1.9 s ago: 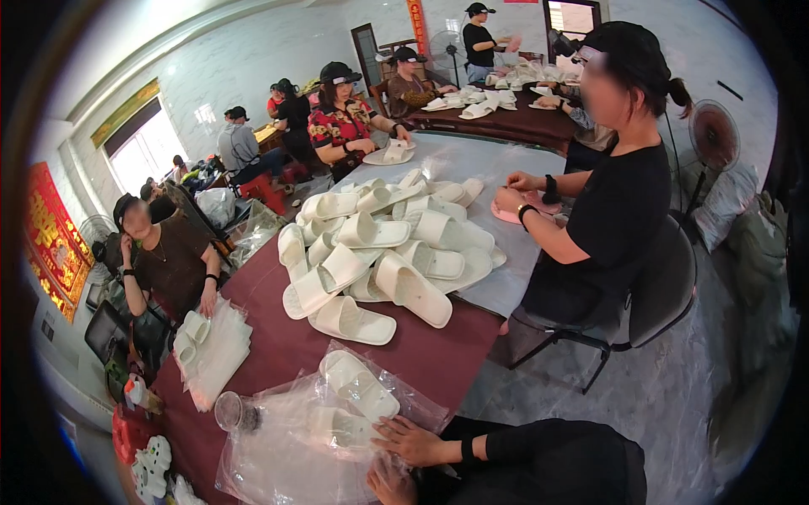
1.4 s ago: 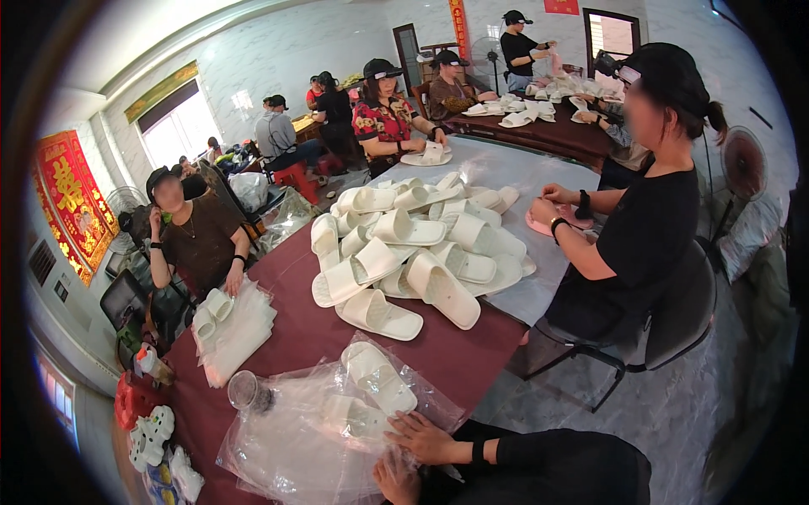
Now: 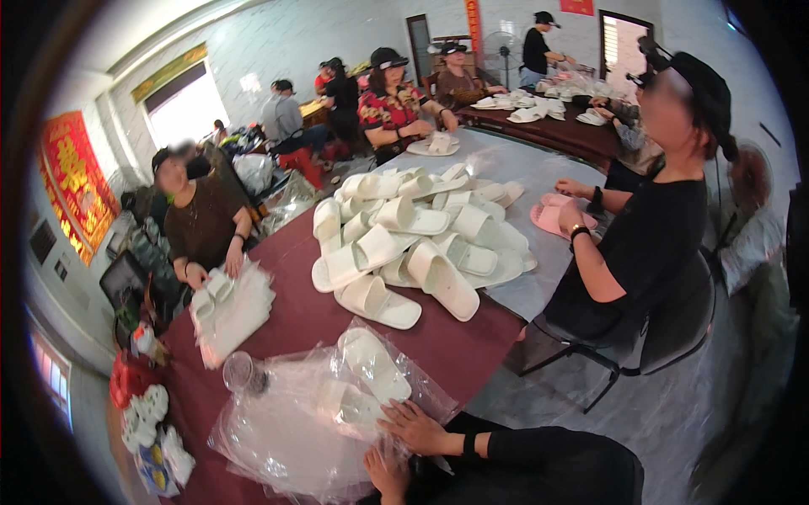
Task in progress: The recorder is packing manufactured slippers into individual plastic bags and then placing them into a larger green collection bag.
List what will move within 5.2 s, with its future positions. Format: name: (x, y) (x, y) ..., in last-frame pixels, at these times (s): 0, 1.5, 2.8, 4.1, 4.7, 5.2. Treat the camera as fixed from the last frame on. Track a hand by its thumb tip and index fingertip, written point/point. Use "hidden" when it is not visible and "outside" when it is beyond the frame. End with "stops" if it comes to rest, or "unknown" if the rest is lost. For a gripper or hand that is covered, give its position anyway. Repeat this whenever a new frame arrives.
white slippers in a clear bag: (367, 384) (367, 384) (372, 361) outside outside outside
right hand: (397, 436)/(380, 419) (406, 427)/(389, 412) (416, 355)/(406, 345) outside outside outside

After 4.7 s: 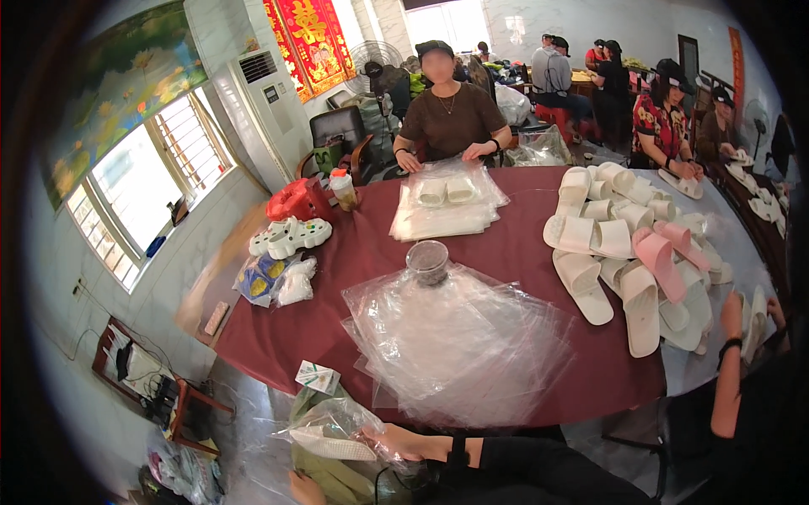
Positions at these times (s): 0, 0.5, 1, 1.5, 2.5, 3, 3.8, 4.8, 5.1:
white slippers in a clear bag: (334, 438) (351, 448) (348, 453) (353, 451) (361, 450) (369, 438) (337, 445) stops
large green collection bag: (331, 461) (336, 443) (333, 443) (332, 447) (340, 453) (344, 445) (342, 455) (297, 451) (292, 444)
left hand: (312, 474)/(302, 472) (301, 469)/(296, 467) (303, 466)/(297, 463) (310, 468)/(304, 468) (385, 452)/(383, 447) (410, 435)/(394, 418) outside/(409, 497) (372, 492)/(366, 498) (367, 483)/(363, 488)
right hand: (362, 432)/(353, 440) (378, 464)/(378, 466) (380, 464)/(383, 462) (395, 454)/(395, 449) (423, 451)/(422, 446) (428, 454)/(432, 452) (433, 453)/(432, 454) (411, 456)/(409, 455) (412, 453)/(411, 452)

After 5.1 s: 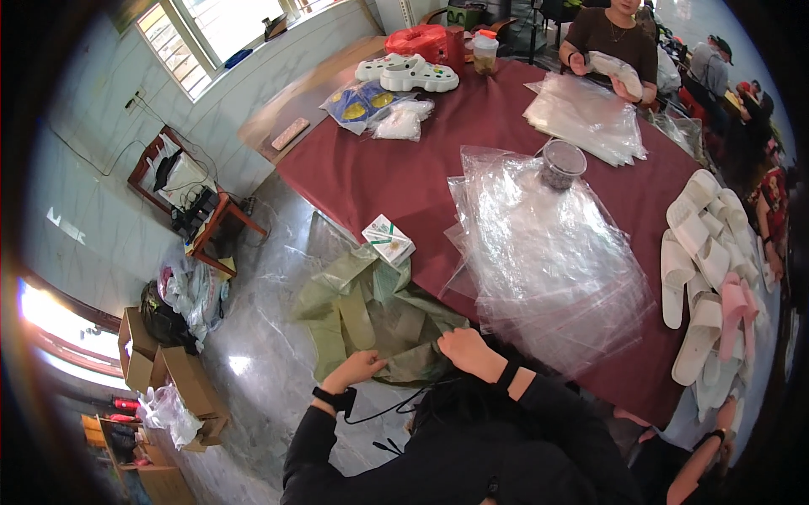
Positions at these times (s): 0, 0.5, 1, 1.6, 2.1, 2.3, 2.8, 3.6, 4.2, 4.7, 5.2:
large green collection bag: (369, 316) (384, 321) (389, 329) (395, 328) (396, 325) (403, 327) (400, 322) (384, 312) (390, 323) (386, 337) (403, 317)
small white and green box: (388, 240) (388, 240) (394, 236) (410, 229) (414, 220) (412, 215) (410, 221) (400, 231) stops
left hand: (386, 362)/(377, 365) (390, 281)/(379, 265) (403, 248)/(385, 230) (415, 244)/(406, 222) (426, 240)/(411, 212) (438, 233)/(408, 205) (403, 234)/(410, 207) (414, 363)/(416, 331) (388, 372)/(390, 364) (400, 414)/(412, 409) (499, 297)/(503, 267)
right hand: (448, 349)/(448, 347) (458, 350)/(456, 345) (457, 352)/(456, 347) (454, 353)/(453, 347) (453, 356)/(450, 348) (449, 358)/(447, 351) (449, 354)/(449, 348) (448, 358)/(444, 352) (464, 360)/(467, 356) (470, 366)/(463, 353) (552, 335)/(563, 309)

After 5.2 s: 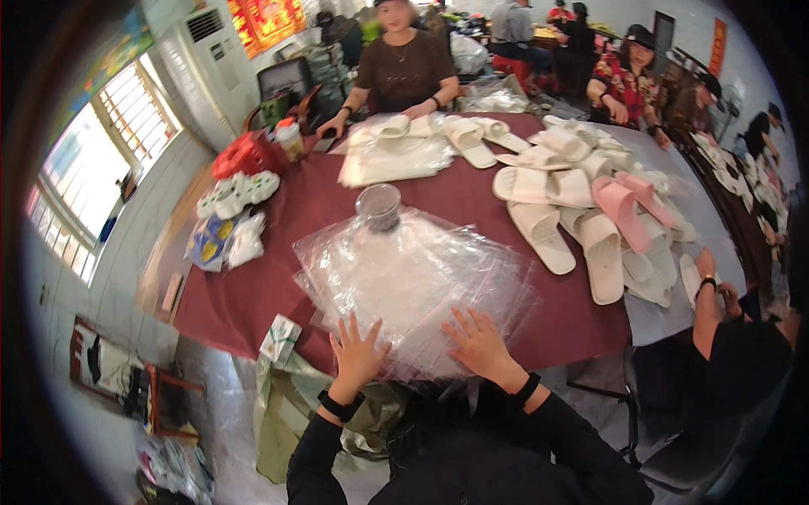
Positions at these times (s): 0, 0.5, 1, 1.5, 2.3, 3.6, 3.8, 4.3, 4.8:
pair of pink slippers: (629, 206) (629, 206) (629, 206) (629, 206) (607, 161) (473, 285) (467, 283) (461, 302) (456, 309)
left hand: (389, 346)/(377, 321) (431, 346)/(422, 318) (438, 346)/(431, 321) (432, 348)/(424, 324) (440, 345)/(433, 321) unknown
right hand: (454, 349)/(446, 324) (453, 359)/(451, 332) (512, 273)/(511, 251) (546, 259)/(551, 242) (616, 170)/(611, 157) (473, 287)/(477, 276) (468, 281)/(470, 274) (464, 305)/(461, 299) (459, 317)/(454, 307)

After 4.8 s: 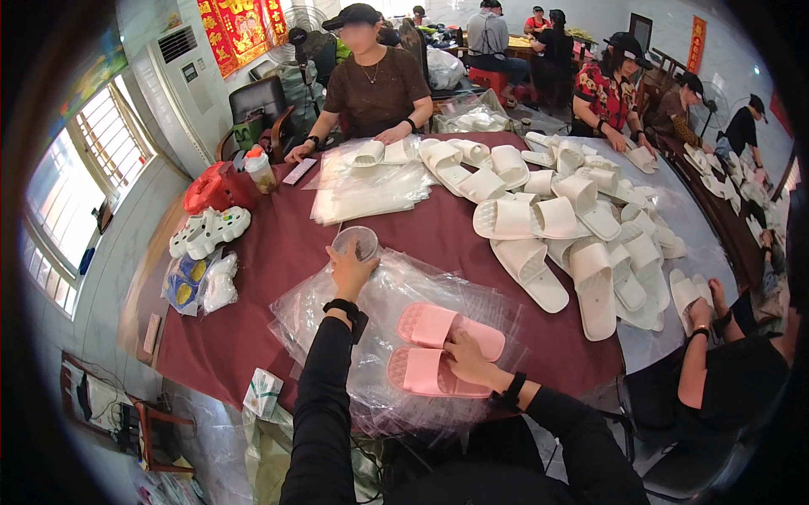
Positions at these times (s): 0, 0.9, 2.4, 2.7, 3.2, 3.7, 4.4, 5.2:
pair of pink slippers: (442, 351) (441, 354) (481, 390) (481, 392) (490, 388) (483, 371) (503, 362) (479, 355)
clear plastic bag: (392, 341) (392, 341) (395, 329) (399, 333) (402, 336) (428, 334) (481, 320) (467, 313)
left hand: (378, 261)/(353, 235) (376, 268)/(368, 257) (392, 350)/(409, 342) (417, 356)/(425, 357) (408, 346)/(417, 355) (441, 375)/(443, 376) (487, 422)/(493, 407) (430, 385)/(423, 370)
right hand: (446, 359)/(440, 348) (444, 359)/(437, 347) (489, 388)/(470, 381) (490, 390)/(471, 381) (502, 383)/(481, 377) (484, 375)/(476, 363) (494, 384)/(507, 373) (477, 361)/(482, 355)

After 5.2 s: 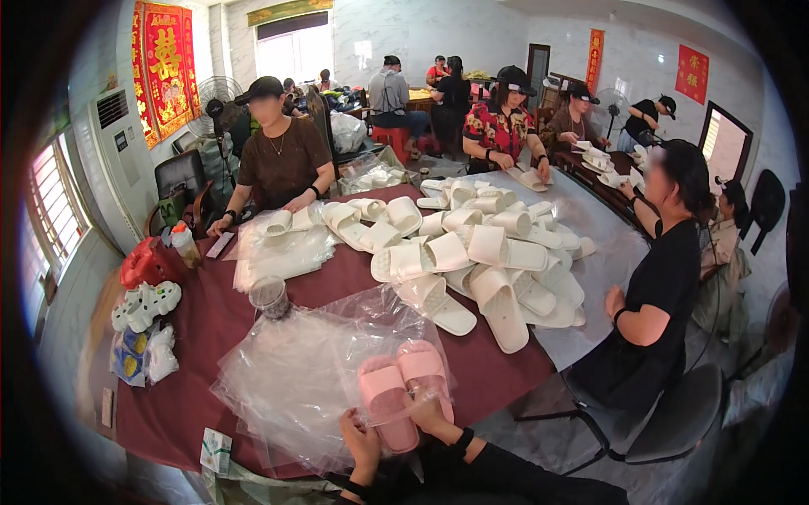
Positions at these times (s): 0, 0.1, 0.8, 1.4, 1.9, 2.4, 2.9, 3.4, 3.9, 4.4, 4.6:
pair of pink slippers: (406, 389) (405, 389) (394, 388) (391, 383) (393, 376) (393, 373) (388, 364) (386, 356) (385, 357) (391, 372) (394, 380)
clear plastic bag: (386, 353) (389, 355) (380, 370) (379, 367) (385, 367) (388, 365) (390, 366) (392, 369) (390, 368) (395, 377) (393, 386)
left hand: (367, 424)/(356, 411) (371, 426)/(360, 410) (362, 426)/(345, 407) (368, 428)/(350, 405) (372, 427)/(358, 407) (372, 425)/(362, 405) (371, 431)/(365, 408) (384, 428)/(378, 429) (381, 427)/(375, 424) (397, 439)/(396, 424) (402, 456)/(406, 432)
right hand: (405, 394)/(409, 389) (405, 391)/(408, 387) (426, 414)/(421, 387) (430, 414)/(420, 400) (412, 423)/(403, 411) (402, 443)/(382, 413) (398, 415)/(395, 398) (392, 399)/(402, 394) (397, 468)/(388, 446) (399, 428)/(408, 383) (420, 410)/(415, 379)

